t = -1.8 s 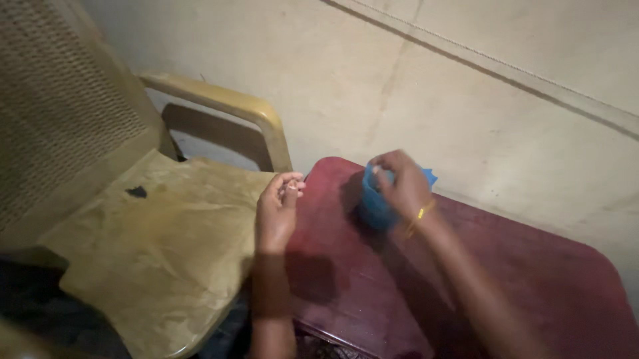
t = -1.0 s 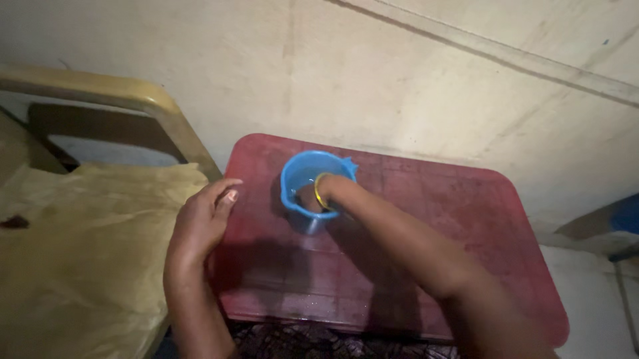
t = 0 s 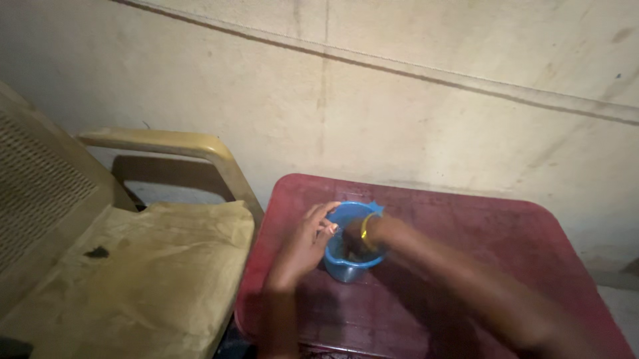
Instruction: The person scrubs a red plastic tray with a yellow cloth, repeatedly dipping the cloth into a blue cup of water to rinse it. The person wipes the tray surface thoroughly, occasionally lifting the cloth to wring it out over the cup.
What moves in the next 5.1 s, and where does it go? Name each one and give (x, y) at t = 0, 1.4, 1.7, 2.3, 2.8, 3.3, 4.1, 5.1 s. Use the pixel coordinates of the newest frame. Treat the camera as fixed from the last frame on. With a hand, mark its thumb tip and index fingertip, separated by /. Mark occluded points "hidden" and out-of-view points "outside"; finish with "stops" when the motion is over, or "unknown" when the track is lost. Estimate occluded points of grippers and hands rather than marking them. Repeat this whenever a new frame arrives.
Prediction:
yellow and black patterned cloth: hidden (359, 210) (341, 205) (356, 216) (361, 206) (351, 209) (361, 219) hidden
left hand: (333, 228)/(338, 204) (353, 217)/(331, 173) (329, 208)/(304, 167) (354, 228)/(337, 178) (362, 227)/(356, 192) (355, 221)/(353, 201) (360, 230)/(359, 208) (348, 225)/(355, 217)
right hand: (359, 254)/(355, 249) (352, 237)/(352, 186) (356, 233)/(350, 226) (373, 216)/(357, 199) (375, 200)/(375, 196) (372, 223)/(369, 190) (364, 209)/(371, 223) (364, 201)/(366, 219)

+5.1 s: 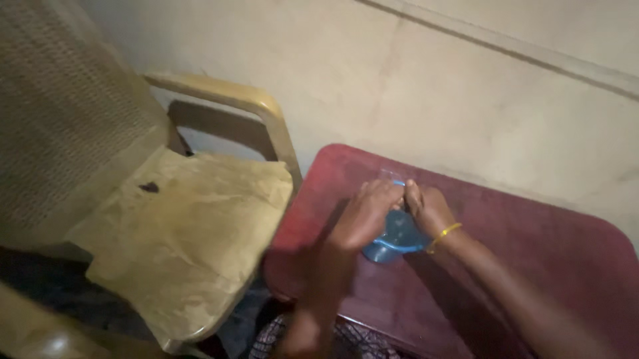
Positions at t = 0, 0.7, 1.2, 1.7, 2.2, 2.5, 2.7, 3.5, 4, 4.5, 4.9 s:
blue plastic cup: (394, 227) (394, 227) (398, 226) (382, 222) (190, 189) (131, 215) (126, 211) (181, 230) stops
yellow and black patterned cloth: hidden (404, 199) (493, 239) (482, 290) (474, 278) (477, 277) (480, 275) (449, 280) (454, 262) (453, 269) (453, 268)
left hand: (391, 205)/(400, 198) (384, 202)/(399, 189) (371, 199)/(358, 206) (352, 202)/(351, 208) (173, 197)/(171, 198) (127, 218)/(127, 221) (137, 212)/(121, 227) (443, 268)/(442, 270) (440, 248)/(443, 249) (436, 252)/(439, 250) (445, 259)/(445, 243)
right hand: (409, 184)/(406, 203) (407, 187)/(405, 209) (508, 238)/(517, 249) (483, 294)/(480, 285) (483, 292)/(481, 277) (483, 293)/(482, 276) (484, 283)/(484, 268) (460, 284)/(453, 274) (464, 276)/(457, 263) (464, 281)/(464, 255) (478, 270)/(471, 257)

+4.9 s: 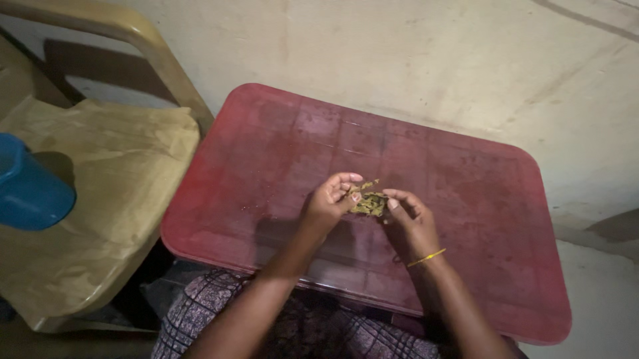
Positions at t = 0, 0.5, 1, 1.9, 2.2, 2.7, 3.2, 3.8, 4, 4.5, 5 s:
yellow and black patterned cloth: (367, 202) (382, 204) (394, 182) (362, 192) (351, 192) (360, 174) (363, 182) (234, 198) (231, 204) (290, 149) (492, 184)
left hand: (359, 194)/(361, 179) (352, 188)/(354, 182) (326, 172)/(328, 166) (334, 188)/(340, 176) (322, 178)/(325, 166) (304, 170)/(305, 157) (305, 173)/(307, 160) (200, 161)/(204, 153) (209, 171)/(203, 147) (254, 191)/(256, 177) (252, 191)/(254, 178)
right hand: (389, 202)/(386, 190) (413, 198)/(410, 197) (460, 184)/(456, 183) (386, 203)/(390, 181) (372, 217)/(376, 195) (420, 183)/(424, 179) (422, 189)/(424, 183) (300, 228)/(291, 214) (264, 241)/(256, 230) (309, 156)/(311, 149) (498, 204)/(502, 202)

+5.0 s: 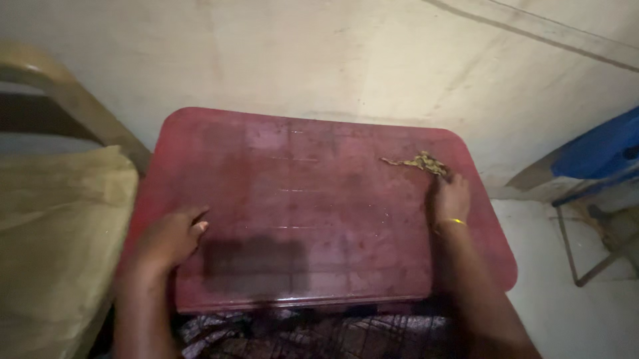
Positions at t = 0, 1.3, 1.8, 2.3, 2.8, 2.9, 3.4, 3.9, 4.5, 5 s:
yellow and black patterned cloth: (427, 164) (311, 216) (358, 159) (234, 155) (275, 295) (352, 276) (364, 222) (224, 215) (437, 184) (324, 214)
left hand: (204, 223)/(202, 209) (207, 222)/(206, 208) (192, 214)/(191, 198) (160, 202)/(153, 174) (179, 211)/(181, 191) (186, 213)/(189, 195) (193, 220)/(197, 205) (187, 212)/(191, 199) (201, 216)/(204, 202) (198, 220)/(200, 206)
right hand: (436, 181)/(439, 178) (307, 244)/(302, 250) (375, 134)/(377, 122) (238, 168)/(238, 166) (296, 261)/(285, 258) (365, 264)/(356, 261) (359, 213)/(345, 204) (221, 262)/(207, 256) (437, 201)/(436, 195) (318, 243)/(314, 241)

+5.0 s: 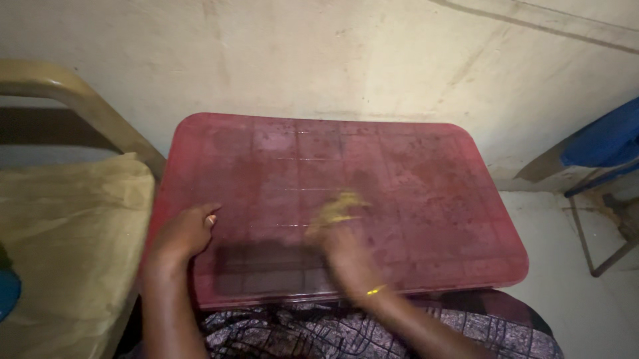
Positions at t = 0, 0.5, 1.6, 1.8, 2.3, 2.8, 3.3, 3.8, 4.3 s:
yellow and black patterned cloth: (335, 211) (362, 170) (238, 223) (266, 267) (475, 262) (359, 210) (480, 238) (439, 118) (346, 139)
left hand: (213, 218)/(216, 204) (209, 218)/(211, 206) (199, 197)/(193, 175) (238, 206)/(233, 183) (272, 229)/(271, 203) (340, 235)/(340, 210) (475, 278)/(485, 256) (459, 146)/(445, 121) (354, 161)/(352, 145)
right hand: (330, 240)/(326, 238) (391, 166)/(380, 154) (195, 267)/(189, 261) (285, 284)/(272, 282) (488, 242)/(479, 231) (448, 184)/(445, 169) (512, 179)/(514, 171) (506, 176)/(506, 170) (487, 181)/(485, 176)

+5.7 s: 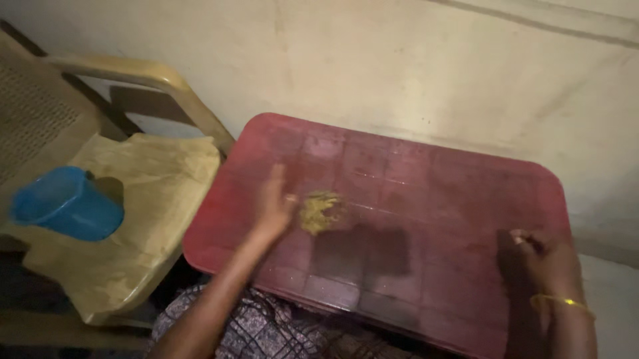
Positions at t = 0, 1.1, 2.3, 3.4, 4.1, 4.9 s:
yellow and black patterned cloth: (319, 211) (555, 282) (496, 209) (245, 219) (259, 238) (371, 264)
left hand: (295, 201)/(286, 173) (260, 188)/(254, 170) (261, 184)/(256, 169) (247, 177)/(244, 165) (246, 170)/(245, 163) (272, 183)/(269, 175)
right hand: (516, 241)/(516, 235) (544, 305)/(547, 296) (510, 206)/(518, 200) (248, 252)/(232, 235) (263, 266)/(254, 254) (362, 301)/(355, 285)

